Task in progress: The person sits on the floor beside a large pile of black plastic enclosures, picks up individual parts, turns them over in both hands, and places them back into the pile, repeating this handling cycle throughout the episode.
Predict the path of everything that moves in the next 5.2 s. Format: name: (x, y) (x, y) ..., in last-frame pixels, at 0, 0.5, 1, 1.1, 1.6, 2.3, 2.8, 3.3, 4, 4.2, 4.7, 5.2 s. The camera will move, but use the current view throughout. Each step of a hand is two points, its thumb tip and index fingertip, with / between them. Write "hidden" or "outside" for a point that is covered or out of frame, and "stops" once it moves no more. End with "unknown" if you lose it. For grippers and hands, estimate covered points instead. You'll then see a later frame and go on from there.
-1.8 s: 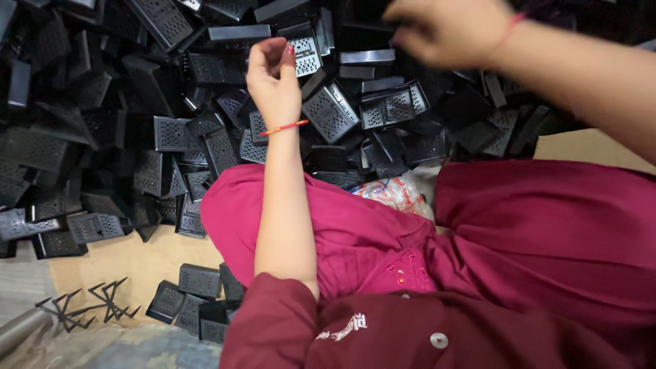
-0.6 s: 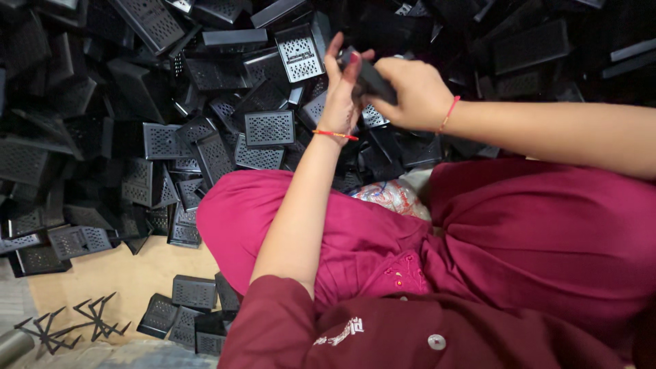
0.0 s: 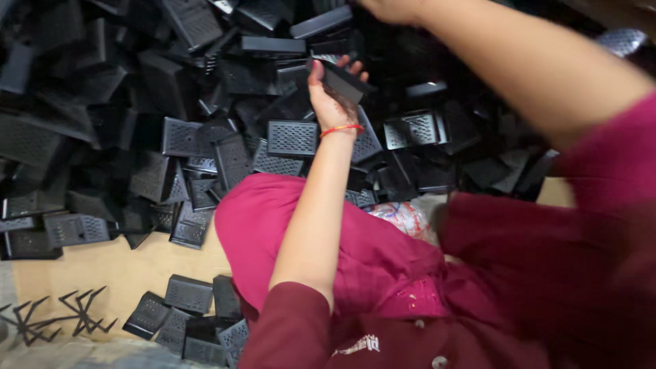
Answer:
black perforated plastic enclosure half: (341, 81) (339, 82) (417, 98) (446, 126) (457, 178) (450, 172) (444, 177) (453, 168) (439, 169) (444, 166) (445, 189) (446, 165)
black perforated plastic enclosure half: hidden (359, 21) (464, 71) (475, 128) (475, 170) (466, 161) (458, 167) (470, 159) (449, 160) (454, 157) (448, 179) (452, 149)
left hand: (315, 65)/(334, 58) (316, 63)/(327, 60) (402, 88)/(397, 54) (429, 122)/(434, 73) (449, 203)/(461, 116) (450, 199)/(456, 107) (446, 203)/(445, 111) (449, 180)/(442, 105) (439, 161)/(419, 94) (424, 150)/(426, 92) (385, 176)/(406, 148) (399, 167)/(412, 130)

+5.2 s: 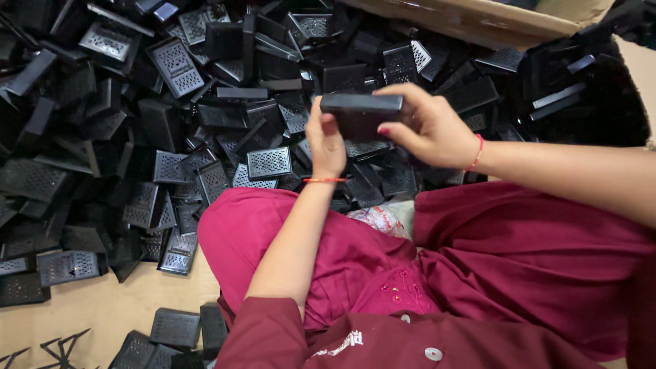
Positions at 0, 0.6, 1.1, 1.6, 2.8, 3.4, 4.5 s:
black perforated plastic enclosure half: hidden hidden hidden (310, 70) (299, 97) (302, 91) (316, 94)
black perforated plastic enclosure half: hidden hidden hidden hidden (326, 59) (330, 101) (325, 94)
left hand: (324, 117)/(339, 105) (283, 76)/(281, 66) (294, 89)/(282, 63) (313, 85)/(305, 81) (271, 86)/(297, 81) (303, 103)/(293, 58) (334, 126)/(316, 63)

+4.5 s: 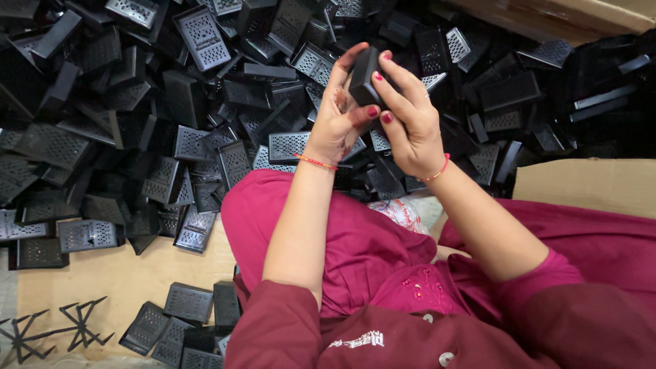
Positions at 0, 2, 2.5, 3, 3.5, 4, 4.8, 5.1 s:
black perforated plastic enclosure half: hidden (319, 60) (319, 60) (319, 60) (332, 77) (353, 83) (361, 81) (364, 77)
black perforated plastic enclosure half: hidden hidden hidden (328, 113) (369, 140) (368, 88) (372, 79) (374, 75)
left hand: (380, 116)/(364, 45) (280, 61)/(288, 54) (272, 65)/(276, 59) (276, 66)/(278, 61) (298, 61)/(314, 48) (337, 74)/(346, 48) (372, 97)/(363, 50) (374, 99)/(361, 52)

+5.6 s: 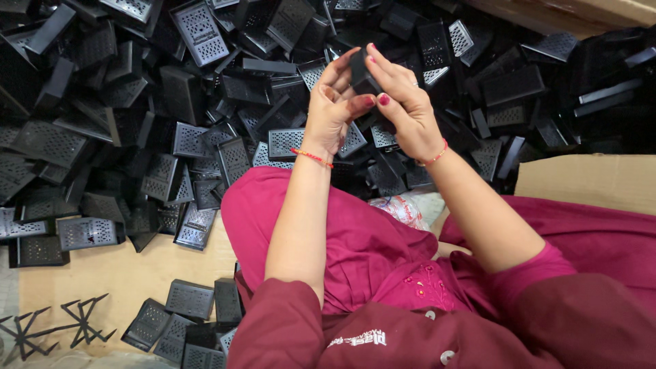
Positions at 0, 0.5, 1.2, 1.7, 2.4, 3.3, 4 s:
black perforated plastic enclosure half: (361, 74) (347, 76) (322, 96) hidden hidden hidden hidden
black perforated plastic enclosure half: (371, 72) (352, 65) (326, 89) hidden hidden hidden hidden
black perforated plastic enclosure half: hidden hidden hidden (387, 99) (373, 105) (297, 66) (321, 59)
black perforated plastic enclosure half: hidden hidden hidden hidden hidden (335, 22) (365, 45)
left hand: (373, 101)/(358, 50) (317, 69)/(331, 37) (263, 74)/(309, 79) (279, 63)/(301, 53) (290, 60)/(297, 56) (256, 67)/(283, 44) (293, 41)/(326, 28)
right hand: (379, 100)/(368, 62) (377, 113)/(390, 51) (357, 118)/(355, 83) (481, 37)/(484, 39) (384, 114)/(382, 98) (341, 37)/(340, 17) (393, 39)/(399, 9)

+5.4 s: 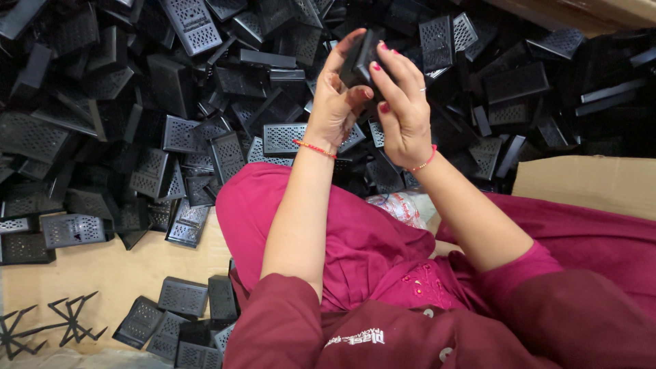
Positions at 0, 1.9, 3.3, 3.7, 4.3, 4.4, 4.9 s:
black perforated plastic enclosure half: hidden hidden (310, 58) (314, 58) (306, 61) (309, 62) (349, 82)
black perforated plastic enclosure half: hidden hidden hidden hidden (354, 86) (364, 44) (365, 78)
left hand: (373, 95)/(361, 32) (257, 65)/(291, 53) (253, 45)/(299, 8) (262, 41)/(313, 9) (257, 46)/(291, 13) (262, 44)/(291, 13) (325, 59)/(348, 26)
right hand: (383, 104)/(373, 67) (452, 33)/(452, 22) unknown

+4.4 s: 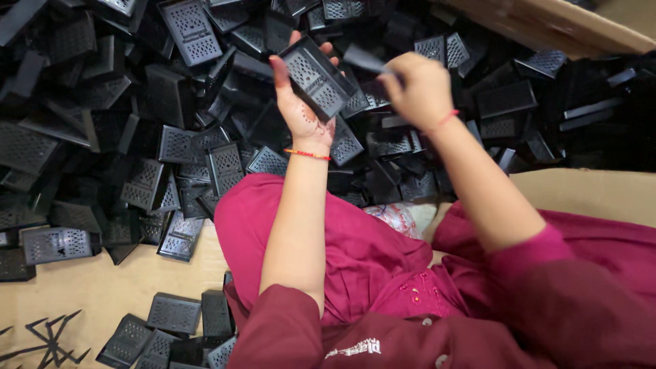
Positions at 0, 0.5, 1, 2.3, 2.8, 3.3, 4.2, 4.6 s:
black perforated plastic enclosure half: (316, 78) (356, 98) (367, 85) (340, 110) hidden hidden hidden hidden
black perforated plastic enclosure half: (369, 62) (375, 95) (382, 85) (345, 102) hidden hidden hidden hidden
left hand: (271, 60)/(300, 30) (335, 76)/(356, 44) (376, 101)/(365, 45) (275, 82)/(314, 83) (271, 78)/(301, 59) (263, 75)/(289, 63) (248, 72)/(272, 62) (317, 56)/(317, 33)
right hand: (379, 82)/(383, 76) (374, 122)/(384, 74) (396, 113)/(388, 73) (369, 135)/(379, 98) (476, 59)/(473, 38) (456, 42)/(447, 33) (345, 62)/(335, 66) (359, 154)/(353, 100)

